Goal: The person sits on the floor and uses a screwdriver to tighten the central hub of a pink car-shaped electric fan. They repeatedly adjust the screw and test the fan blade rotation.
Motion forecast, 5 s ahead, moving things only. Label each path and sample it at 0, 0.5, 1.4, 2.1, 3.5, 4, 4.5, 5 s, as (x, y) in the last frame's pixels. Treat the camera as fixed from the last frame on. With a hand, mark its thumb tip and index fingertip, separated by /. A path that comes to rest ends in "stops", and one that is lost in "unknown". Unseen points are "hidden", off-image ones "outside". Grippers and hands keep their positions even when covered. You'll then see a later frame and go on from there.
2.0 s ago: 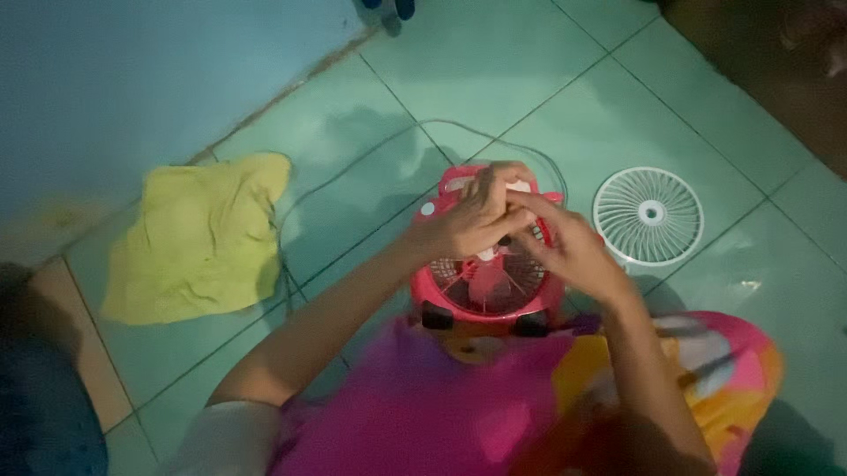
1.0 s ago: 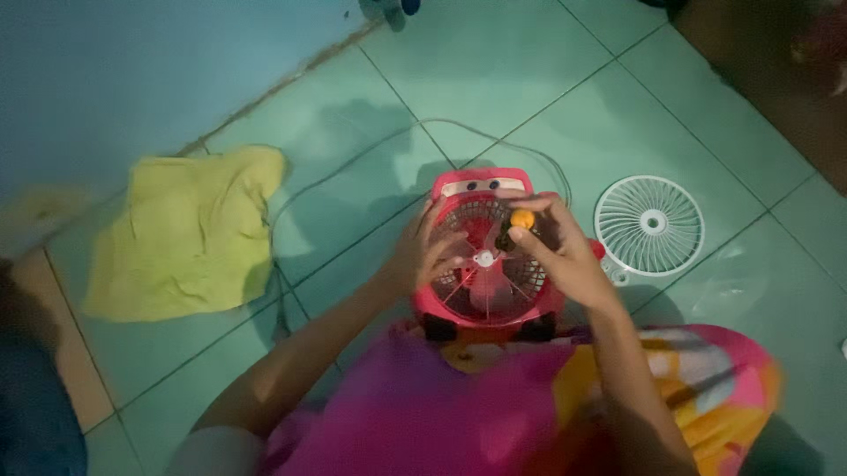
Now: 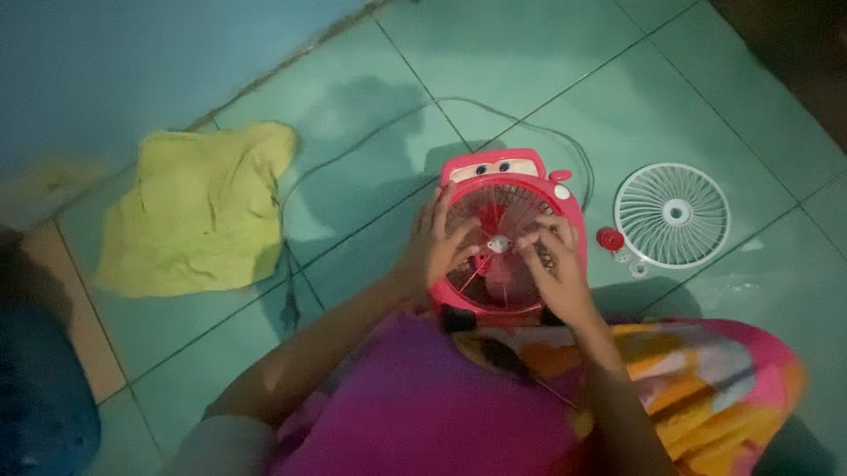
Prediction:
black screwdriver with orange cap: (510, 362) (510, 362) (547, 347) (583, 216) (550, 212) (529, 220) (531, 226) (503, 206)
left hand: (475, 253)/(473, 223) (476, 253)/(474, 224) (476, 250)/(473, 219) (476, 254)/(481, 222) (474, 253)/(477, 221) (473, 252)/(481, 218) (511, 244)/(499, 193) (541, 217)/(513, 191)
right hand: (522, 246)/(524, 244) (556, 273)/(557, 263) (569, 351)/(552, 321) (555, 215)/(561, 213) (532, 219)/(542, 220) (512, 228)/(528, 224) (510, 230)/(520, 223) (516, 235)/(514, 227)

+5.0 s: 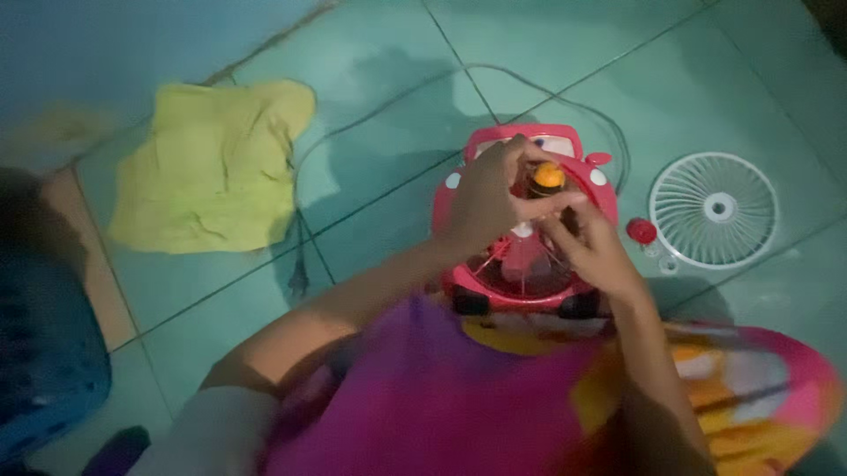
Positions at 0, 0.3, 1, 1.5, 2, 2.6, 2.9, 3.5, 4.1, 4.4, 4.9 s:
black screwdriver with orange cap: (544, 184) (552, 190) (569, 206) (560, 192) (550, 213) (567, 218) (609, 214) (589, 210) (572, 215) (597, 215) (566, 208)
left hand: (578, 201)/(549, 168) (580, 215)/(576, 181) (574, 235)/(587, 195) (582, 218)/(593, 173) (581, 250)/(583, 209) (567, 210)/(582, 197) (497, 177)/(508, 156) (483, 203)/(498, 185) (486, 198)/(502, 171) (498, 218)/(502, 216) (505, 231)/(507, 233)
right hand: (545, 218)/(543, 209) (555, 222)/(552, 203) (560, 222)/(587, 205) (558, 225)/(558, 214) (547, 237)/(555, 188) (552, 235)/(569, 193) (573, 210)/(593, 199) (572, 201)/(624, 184) (567, 223)/(575, 193) (576, 202)/(616, 196) (553, 210)/(586, 186)

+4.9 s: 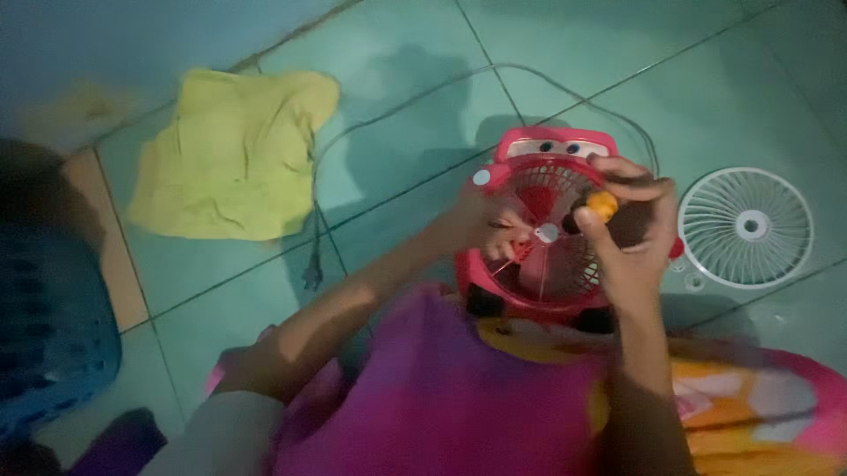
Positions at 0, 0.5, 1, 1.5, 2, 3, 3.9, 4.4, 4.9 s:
black screwdriver with orange cap: (590, 213) (599, 219) (607, 222) (590, 217) (604, 215) (615, 226) (600, 235) (593, 236) (586, 213)
left hand: (521, 233)/(523, 236) (518, 224)/(519, 227) (509, 209)/(518, 206) (499, 224)/(474, 219) (492, 195)/(474, 205) (442, 146)/(425, 198) (467, 162)/(452, 197) (512, 210)/(503, 215) (546, 230)/(541, 220)
right hand: (576, 214)/(612, 191) (625, 219)/(610, 194) (588, 208)/(643, 192) (584, 220)/(616, 202) (640, 217)/(619, 192) (675, 232)/(637, 222) (601, 228)/(629, 210) (580, 238)/(627, 222) (592, 221)/(593, 185)

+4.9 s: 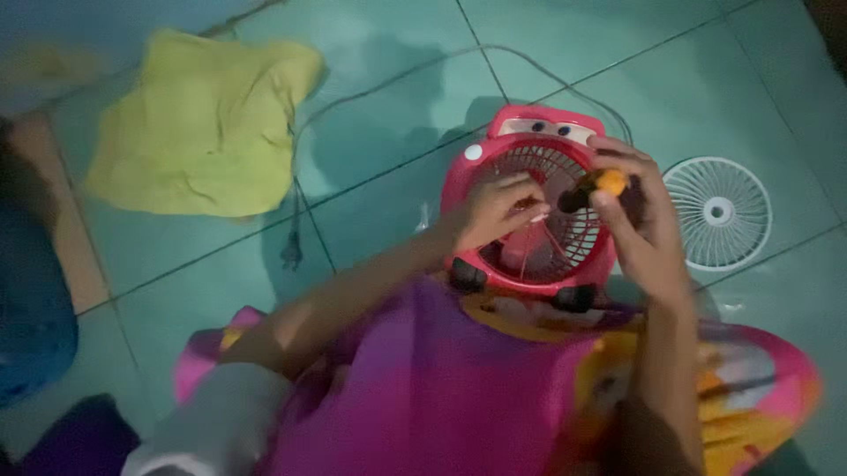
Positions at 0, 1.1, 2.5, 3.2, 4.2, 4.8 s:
black screwdriver with orange cap: (590, 192) (572, 194) (576, 194) (568, 189) (579, 204) (573, 192)
left hand: (546, 213)/(541, 203) (536, 225)/(537, 205) (510, 241)/(531, 215) (508, 239)/(530, 208) stops
right hand: (596, 199)/(598, 165) (571, 201)/(598, 177) (554, 211)/(571, 167) (567, 196)/(582, 169) (559, 210)/(594, 182) (582, 195)/(572, 171)

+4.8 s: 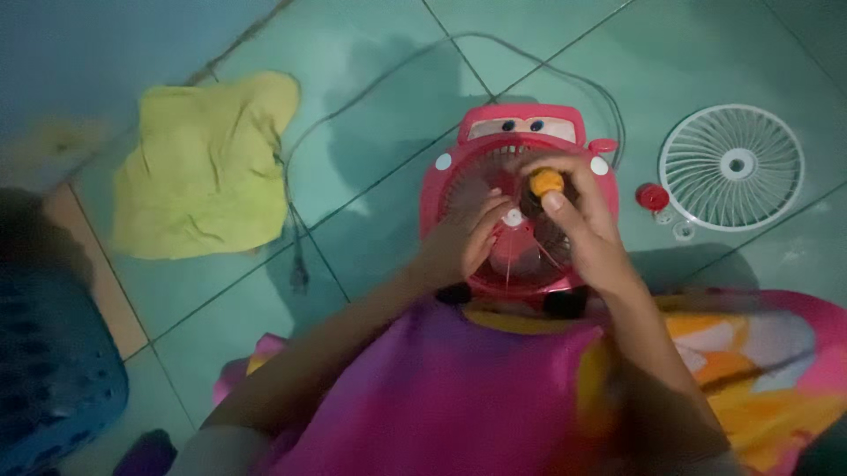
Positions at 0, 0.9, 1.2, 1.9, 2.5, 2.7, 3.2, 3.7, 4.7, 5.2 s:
black screwdriver with orange cap: (539, 193) (573, 177) (542, 206) (575, 204) (549, 201) (564, 198) (532, 200) (545, 196) (563, 196) (539, 180)
left hand: (495, 237)/(511, 201) (494, 236)/(508, 203) (492, 237)/(507, 204) (494, 237)/(506, 204) (494, 238)/(506, 205) (494, 237)/(508, 204) (495, 240)/(510, 207) (498, 242)/(513, 209) (452, 213)/(448, 169) (450, 213)/(443, 165)
right hand: (547, 196)/(536, 170) (611, 173)/(576, 150) (534, 222)/(554, 181) (544, 215)/(549, 192) (530, 216)/(568, 179) (549, 209)/(560, 173) (533, 219)/(528, 176) (560, 199)/(547, 168) (541, 197)/(582, 167) (537, 196)/(539, 154)

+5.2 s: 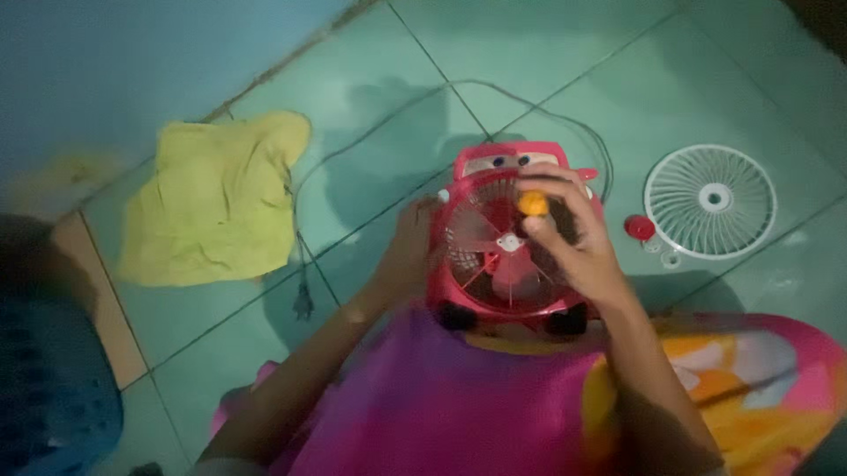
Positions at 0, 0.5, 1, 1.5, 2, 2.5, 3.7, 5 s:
black screwdriver with orange cap: (529, 213) (536, 219) (554, 222) (557, 241) (549, 226) (551, 226) (571, 244) hidden
right hand: (529, 228)/(529, 190) (540, 227)/(528, 203) (557, 228)/(553, 199) (529, 244)/(565, 213) (539, 239)/(563, 205) (557, 238)/(549, 203) (549, 241)/(568, 215) (525, 257)/(549, 245)

